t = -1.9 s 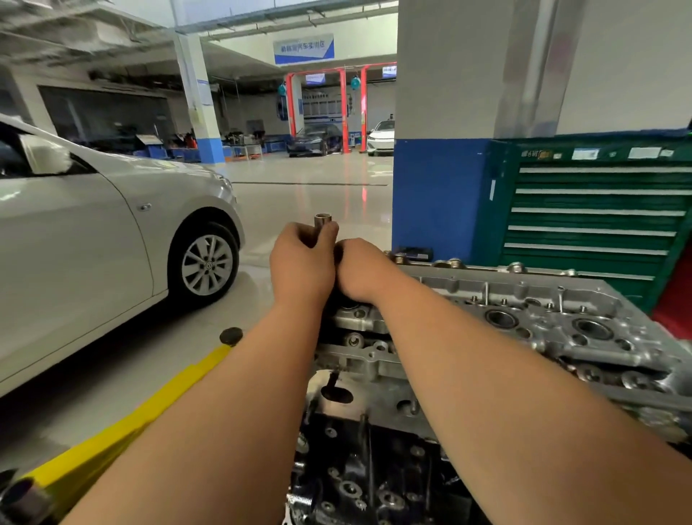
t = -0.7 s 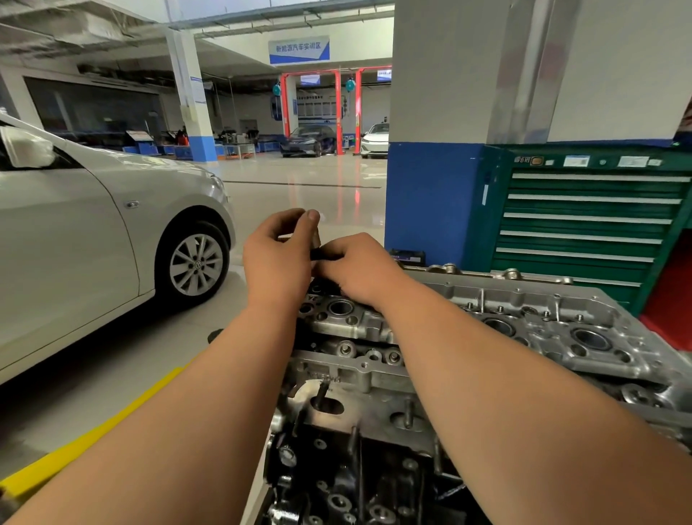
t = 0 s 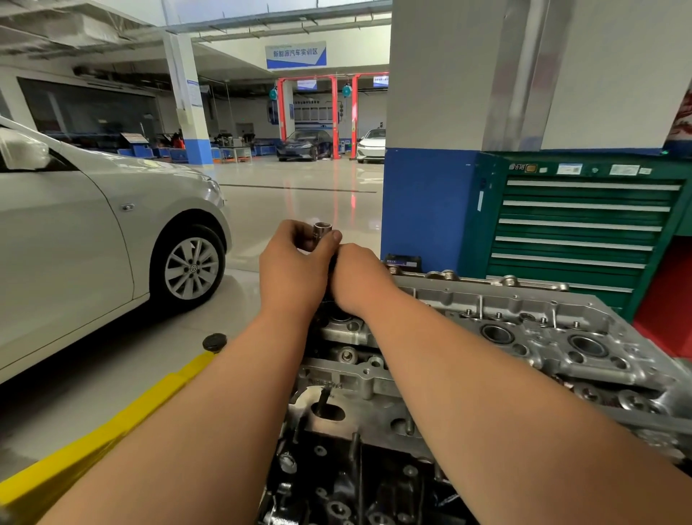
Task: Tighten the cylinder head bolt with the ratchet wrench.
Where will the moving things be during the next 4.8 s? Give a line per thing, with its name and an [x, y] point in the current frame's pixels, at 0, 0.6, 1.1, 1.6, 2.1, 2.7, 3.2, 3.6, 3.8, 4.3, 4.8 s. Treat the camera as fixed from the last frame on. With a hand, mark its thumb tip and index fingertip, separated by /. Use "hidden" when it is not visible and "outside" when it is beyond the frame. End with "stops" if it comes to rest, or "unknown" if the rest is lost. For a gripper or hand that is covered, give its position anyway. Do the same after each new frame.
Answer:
chrome socket with long dark bit: [322, 234] [309, 232] [308, 235] [307, 243] [318, 238] [311, 237] [309, 237] [313, 236] stops
left hand: [333, 228]/[318, 235] [312, 223]/[314, 222] [318, 225]/[299, 211] [319, 224]/[323, 233] [332, 227]/[314, 223] [323, 227]/[309, 231] [319, 226]/[313, 218] [325, 229]/[311, 236] [318, 226]/[317, 229] [323, 225]/[311, 217] [327, 230]/[308, 234]

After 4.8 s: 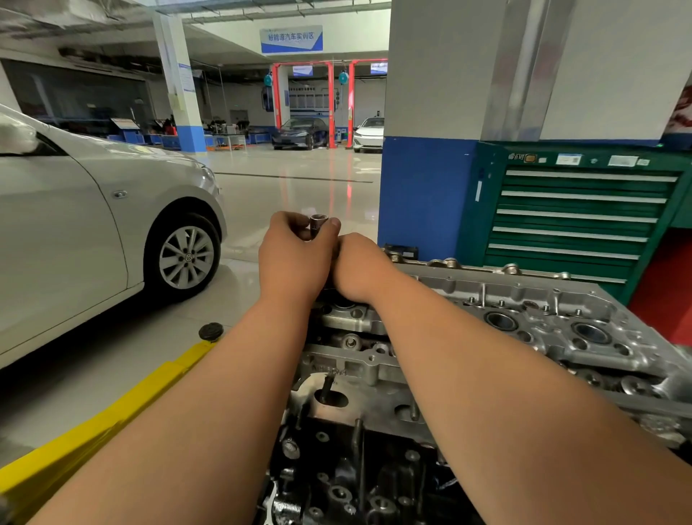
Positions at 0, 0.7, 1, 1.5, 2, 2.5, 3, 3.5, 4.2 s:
left hand: [330, 217]/[311, 221] [331, 220]/[312, 240] [321, 219]/[315, 237] [326, 214]/[302, 209] [338, 216]/[313, 216] [331, 218]/[309, 218] [335, 218]/[313, 224] [324, 217]/[321, 220] [327, 219]/[312, 228]

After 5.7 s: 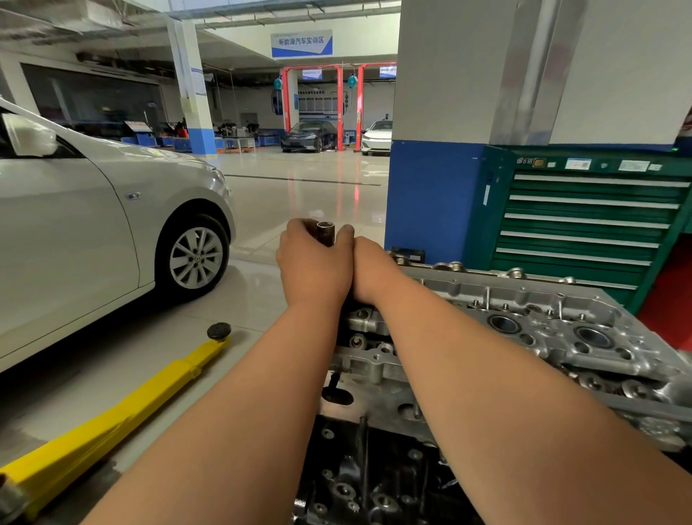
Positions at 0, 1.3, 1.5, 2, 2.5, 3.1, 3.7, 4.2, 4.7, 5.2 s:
chrome socket with long dark bit: [324, 233] [325, 231] [324, 233] [321, 232] [323, 232] hidden hidden hidden [324, 267] [326, 259]
left hand: [343, 225]/[322, 225] [335, 225]/[325, 231] [331, 222]/[322, 214] [325, 222]/[306, 209] [329, 223]/[309, 209] [318, 224]/[327, 217] [340, 208]/[336, 228] [352, 216]/[340, 223] [337, 219]/[310, 237] [338, 228]/[315, 236]
right hand: [344, 270]/[341, 273] [345, 271]/[341, 277] [347, 269]/[343, 277] [347, 270]/[342, 278] [345, 270]/[342, 278] [363, 238]/[361, 226] [370, 221]/[370, 232] [370, 222]/[368, 237] [370, 225]/[368, 239] [368, 229]/[366, 240]

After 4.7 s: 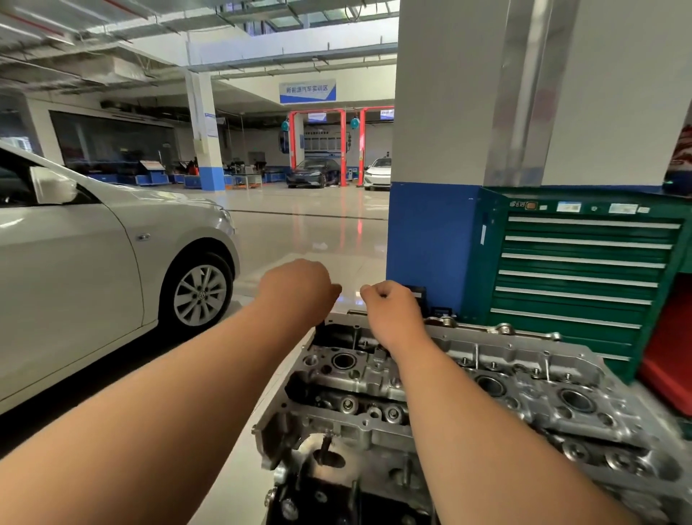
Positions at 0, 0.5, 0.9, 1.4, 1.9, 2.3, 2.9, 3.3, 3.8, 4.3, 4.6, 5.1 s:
left hand: [332, 277]/[307, 295] [333, 286]/[311, 293] [330, 294]/[309, 304] [331, 263]/[340, 280] [335, 273]/[335, 291] [340, 279]/[337, 289] [344, 282]/[341, 296] [346, 289]/[339, 299] [353, 276]/[337, 285] [358, 286]/[336, 288] [340, 279]/[338, 289] [356, 283]/[333, 286]
right hand: [363, 283]/[362, 296] [362, 286]/[359, 297] [360, 289]/[357, 296] [360, 288]/[358, 298] [359, 289]/[358, 298] [359, 289]/[357, 303] [360, 286]/[357, 300] [359, 287]/[357, 298] [361, 293]/[360, 308] [364, 291]/[361, 301] [361, 289]/[362, 304] [367, 298]/[371, 308]

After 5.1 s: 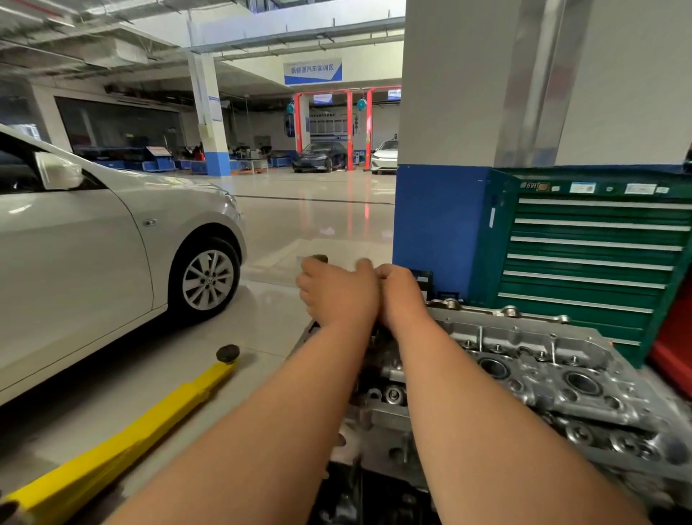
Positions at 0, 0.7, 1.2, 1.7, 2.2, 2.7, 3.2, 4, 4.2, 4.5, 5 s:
chrome socket with long dark bit: hidden [332, 302] [345, 283] [360, 262] [381, 264] [380, 269] [386, 268] [369, 268] [388, 271] [380, 271] [383, 270]
left hand: [358, 265]/[335, 269] [343, 268]/[334, 277] [342, 267]/[335, 282] [368, 187]/[368, 206] [401, 252]/[398, 272] [399, 251]/[397, 256] [401, 259]/[393, 267] [381, 257]/[388, 264] [407, 260]/[385, 266] [397, 255]/[380, 255] [398, 254]/[385, 262]
right hand: [369, 280]/[373, 291] [362, 270]/[359, 285] [362, 270]/[361, 282] [416, 249]/[402, 267] [422, 274]/[430, 302] [388, 312]/[386, 315] [387, 314]/[385, 315] [385, 310]/[380, 306] [391, 311]/[389, 312] [386, 314]/[381, 322] [390, 309]/[381, 315]

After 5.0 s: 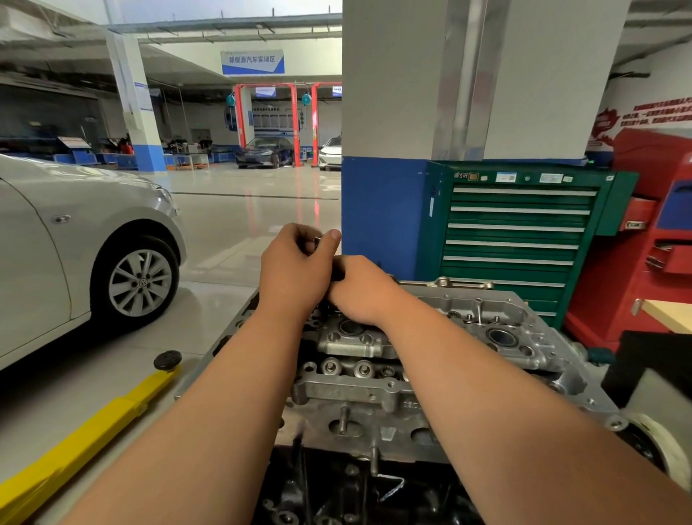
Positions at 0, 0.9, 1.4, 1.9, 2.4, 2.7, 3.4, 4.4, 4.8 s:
chrome socket with long dark bit: [318, 245] [320, 247] [322, 247] [317, 246] [319, 245] [319, 246] [322, 247] [328, 269] [330, 278]
left hand: [332, 228]/[320, 237] [341, 235]/[322, 243] [342, 233]/[326, 238] [334, 233]/[327, 225] [334, 232]/[335, 227] [337, 236]/[321, 245] [340, 241]/[324, 252] [339, 218]/[341, 241] [339, 222]/[335, 250]
right hand: [327, 285]/[318, 291] [329, 285]/[330, 293] [329, 288]/[333, 295] [331, 287]/[334, 295] [336, 288]/[333, 298] [334, 288]/[333, 295] [335, 290]/[336, 297] [344, 279]/[333, 281] [348, 271]/[336, 274]

